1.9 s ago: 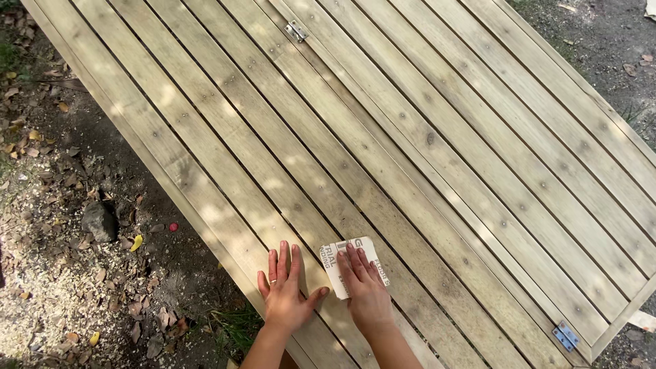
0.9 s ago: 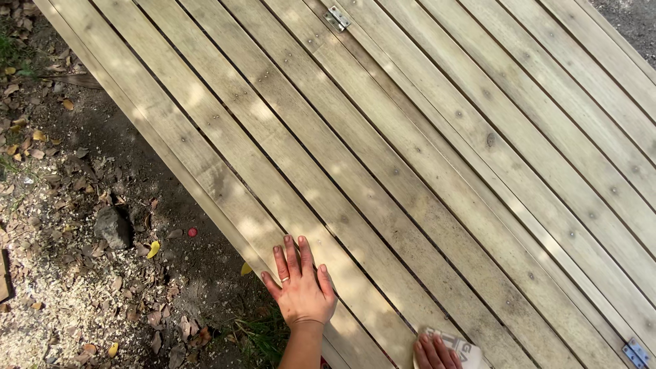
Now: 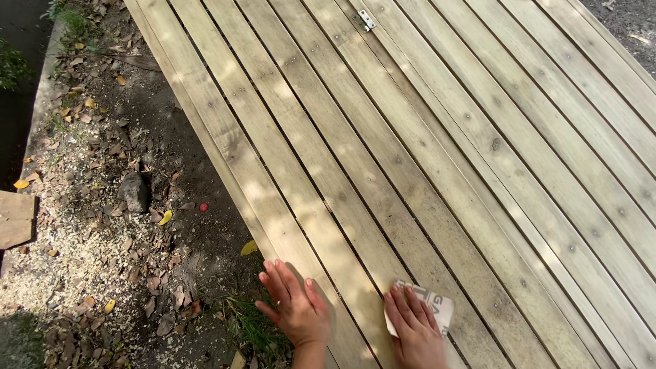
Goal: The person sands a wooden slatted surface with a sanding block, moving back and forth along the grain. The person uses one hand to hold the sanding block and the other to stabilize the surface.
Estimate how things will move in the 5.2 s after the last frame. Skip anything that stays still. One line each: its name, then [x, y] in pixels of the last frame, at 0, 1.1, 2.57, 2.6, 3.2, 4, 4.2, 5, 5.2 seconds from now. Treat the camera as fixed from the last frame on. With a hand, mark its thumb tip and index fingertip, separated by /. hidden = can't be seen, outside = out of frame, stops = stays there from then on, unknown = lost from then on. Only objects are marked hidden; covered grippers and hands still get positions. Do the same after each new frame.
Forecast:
folded sandpaper with printed beige backing: [418, 311] [456, 308] outside [544, 354] [484, 268] [405, 175] [394, 171] [459, 242] [442, 223]
left hand: [309, 272]/[276, 253] [363, 310]/[343, 281] [451, 354]/[421, 330] [451, 353]/[421, 328] [454, 359]/[425, 337] [410, 298]/[383, 281] stops
right hand: [390, 323]/[380, 282] [429, 322]/[421, 285] outside/[499, 341] outside/[496, 338] [459, 288]/[440, 264] [379, 200]/[366, 166] [365, 198]/[354, 157] [439, 270]/[416, 235] [419, 241]/[396, 219]

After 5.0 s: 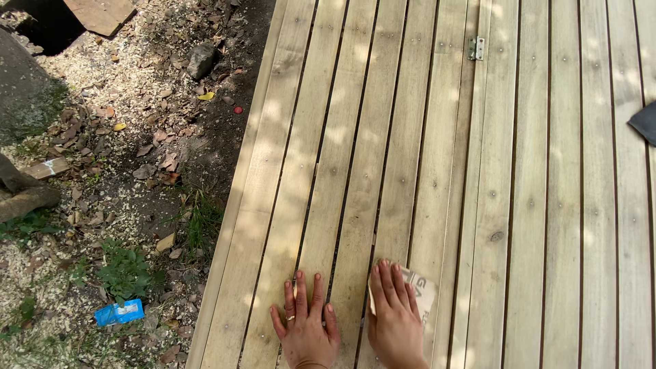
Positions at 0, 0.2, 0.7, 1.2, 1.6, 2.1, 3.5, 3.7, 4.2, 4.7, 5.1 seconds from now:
folded sandpaper with printed beige backing: [402, 292] [402, 266] [397, 345] [421, 342] [424, 200] [409, 244] [412, 259] [412, 291] outside [425, 247] [424, 211]
right hand: [368, 300]/[373, 257] [372, 264]/[368, 231] [360, 352]/[356, 322] [385, 331]/[388, 297] [385, 199]/[397, 167] [381, 253]/[377, 216] [381, 268]/[381, 227] [386, 299]/[376, 262] [383, 367]/[361, 336] [393, 251]/[395, 214] [396, 213]/[396, 188]

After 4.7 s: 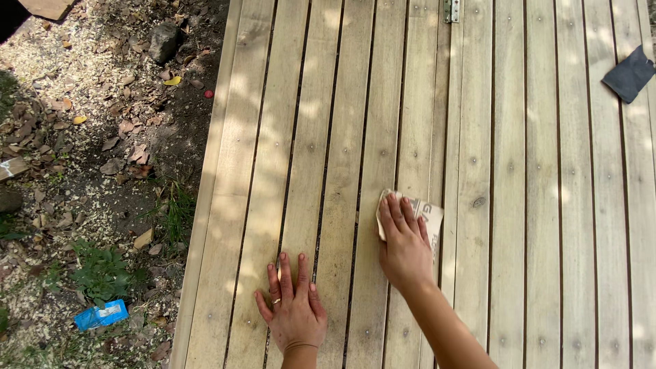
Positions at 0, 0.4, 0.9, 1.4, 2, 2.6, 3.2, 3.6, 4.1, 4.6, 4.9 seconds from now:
folded sandpaper with printed beige backing: [410, 220] [407, 184] [404, 234] [414, 280] [409, 306] [411, 323] [412, 255] [370, 332] [373, 272] [405, 215] [394, 258]
left hand: [310, 282]/[304, 252] [310, 282]/[301, 252] [309, 285]/[299, 256] [300, 282]/[291, 255] [304, 273]/[294, 245] [298, 289]/[290, 261] [297, 271]/[289, 240] [371, 342]/[377, 309] [399, 293]/[387, 257] [428, 233]/[421, 202] [413, 266]/[406, 237]
right hand: [378, 227]/[379, 190] [380, 189]/[379, 164] [376, 237]/[373, 207] [386, 285]/[386, 256] [377, 300]/[379, 277] [380, 327]/[378, 302] [385, 265]/[374, 233] [390, 305]/[375, 302] [453, 216]/[472, 194] [451, 228]/[459, 205] [464, 236]/[473, 210]

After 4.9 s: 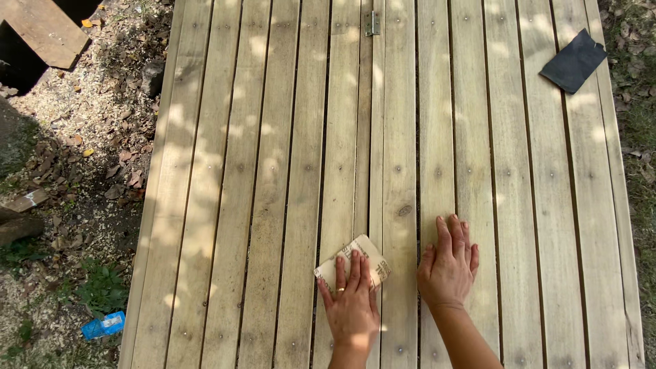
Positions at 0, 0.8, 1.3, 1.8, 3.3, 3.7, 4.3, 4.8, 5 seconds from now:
folded sandpaper with printed beige backing: [353, 268] [345, 253] outside [342, 360] [328, 238] [328, 191] [331, 284] [332, 286] [329, 356]
left hand: [374, 275]/[364, 245] [364, 282]/[356, 251] outside [362, 365]/[354, 329] [352, 255]/[343, 224] [350, 204]/[338, 178] [351, 295]/[339, 266] [356, 297]/[343, 266] [353, 357]/[338, 325]
right hand: [425, 242]/[434, 215] [423, 243]/[438, 214] [423, 237]/[438, 208] [424, 238]/[437, 210] [418, 257]/[432, 227] [421, 258]/[436, 228] stops

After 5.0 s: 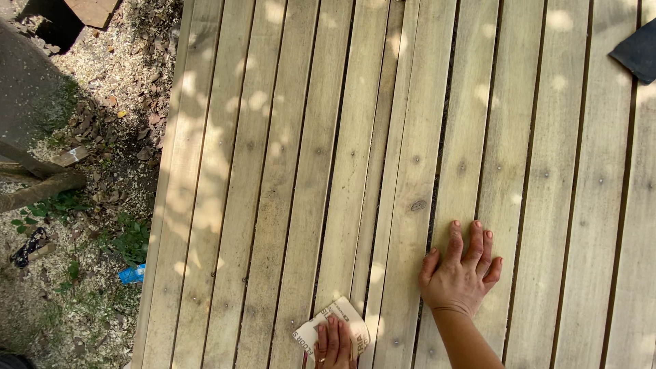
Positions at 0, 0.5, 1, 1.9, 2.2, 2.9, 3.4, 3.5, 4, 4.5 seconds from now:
folded sandpaper with printed beige backing: [332, 330] [337, 212] [322, 162] [316, 232] [317, 183] [302, 175] [335, 164] [327, 206] [315, 185] [318, 157]
left hand: [355, 335]/[344, 303] [357, 234]/[348, 204] [338, 188]/[334, 159] [332, 249]/[328, 218] [334, 209]/[328, 183] [321, 201]/[313, 176] [347, 197]/[345, 172] [339, 235]/[337, 207] [329, 219]/[324, 192] [336, 190]/[329, 166]
right hand: [435, 252]/[457, 223] [443, 246]/[464, 216] [380, 237]/[386, 209] [379, 243]/[388, 211] stops

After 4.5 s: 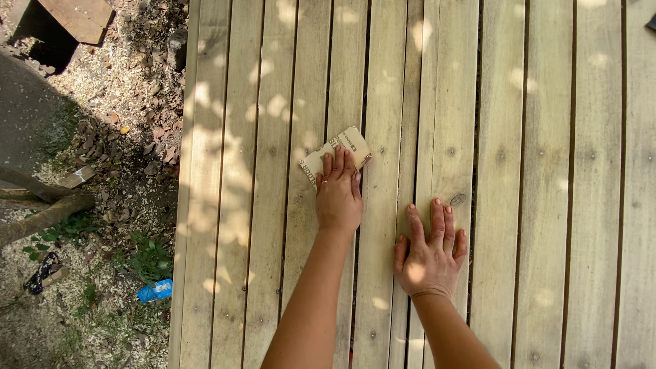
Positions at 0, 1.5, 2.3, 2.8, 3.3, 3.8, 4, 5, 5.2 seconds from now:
folded sandpaper with printed beige backing: [335, 159] [378, 299] [359, 292] [358, 241] [349, 195] [357, 216] [355, 264] [354, 152] [382, 289]
left hand: [357, 191]/[347, 166] [312, 299]/[305, 290] [303, 291]/[291, 262] [296, 284]/[286, 254] [294, 279]/[283, 250] [293, 278]/[283, 249] [294, 277]/[283, 249] [294, 281]/[282, 252] [295, 283]/[285, 253]
right hand: [404, 241]/[412, 208] [374, 319]/[365, 281] [338, 295]/[330, 254] [334, 253]/[332, 215] [324, 210]/[323, 179] [333, 235]/[329, 202] [335, 278]/[326, 240] [329, 170]/[331, 140] [361, 298]/[350, 253]

